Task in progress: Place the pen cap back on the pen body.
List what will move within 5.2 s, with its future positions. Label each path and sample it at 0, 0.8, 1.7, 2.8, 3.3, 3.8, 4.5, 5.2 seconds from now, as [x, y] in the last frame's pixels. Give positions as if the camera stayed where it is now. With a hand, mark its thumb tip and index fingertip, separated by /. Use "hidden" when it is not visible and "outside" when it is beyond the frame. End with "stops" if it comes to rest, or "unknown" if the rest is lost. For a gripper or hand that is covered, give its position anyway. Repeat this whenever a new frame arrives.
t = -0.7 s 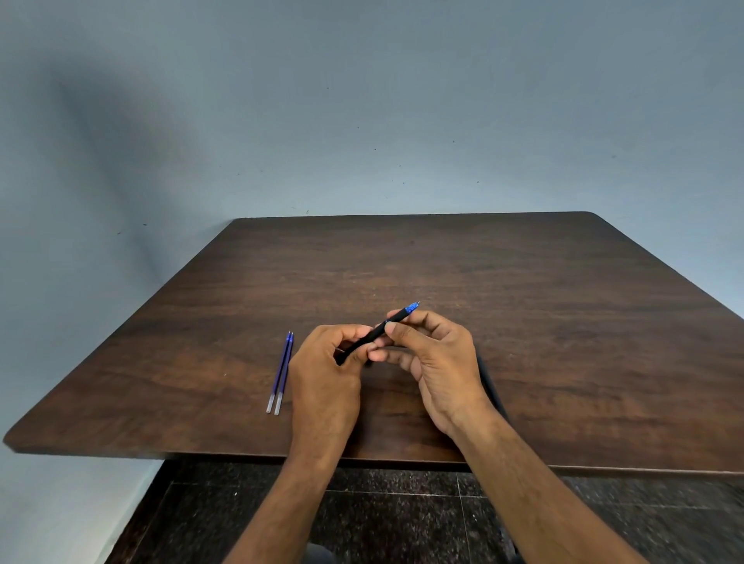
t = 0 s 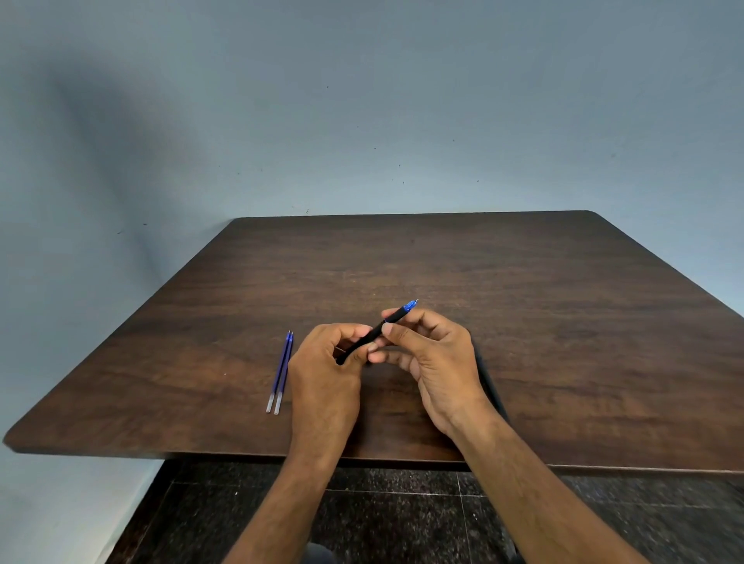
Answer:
black pen cap with blue clip: hidden hidden hidden hidden hidden [371, 358] [375, 339] [420, 302]
right hand: [384, 329]/[382, 321] [380, 328]/[382, 325] [382, 322]/[384, 327] [388, 321]/[384, 326] [384, 320]/[381, 326] [383, 324]/[387, 316] [370, 339]/[385, 332] [407, 307]/[405, 312]

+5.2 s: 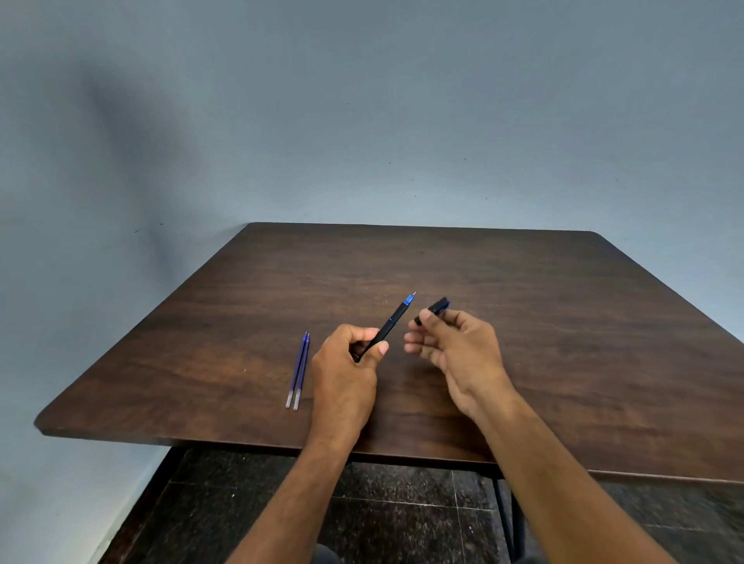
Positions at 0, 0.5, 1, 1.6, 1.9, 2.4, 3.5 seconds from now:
black pen body with blue tip: [386, 327] [390, 329] [390, 331] [383, 333] [388, 335] [410, 349] [460, 388]
black pen cap with blue clip: [434, 309] [443, 286] [414, 307] [405, 308] [411, 311] [422, 325] [458, 350]
left hand: [385, 341]/[379, 331] [387, 346]/[383, 336] [390, 342]/[385, 333] [382, 347]/[388, 336] [389, 345]/[394, 338] [417, 348]/[415, 354] [463, 359]/[458, 366]
right hand: [421, 314]/[420, 319] [433, 292]/[430, 292] [403, 317]/[406, 315] [393, 316]/[388, 327] [397, 317]/[394, 330] [414, 329]/[420, 343] [469, 361]/[478, 369]

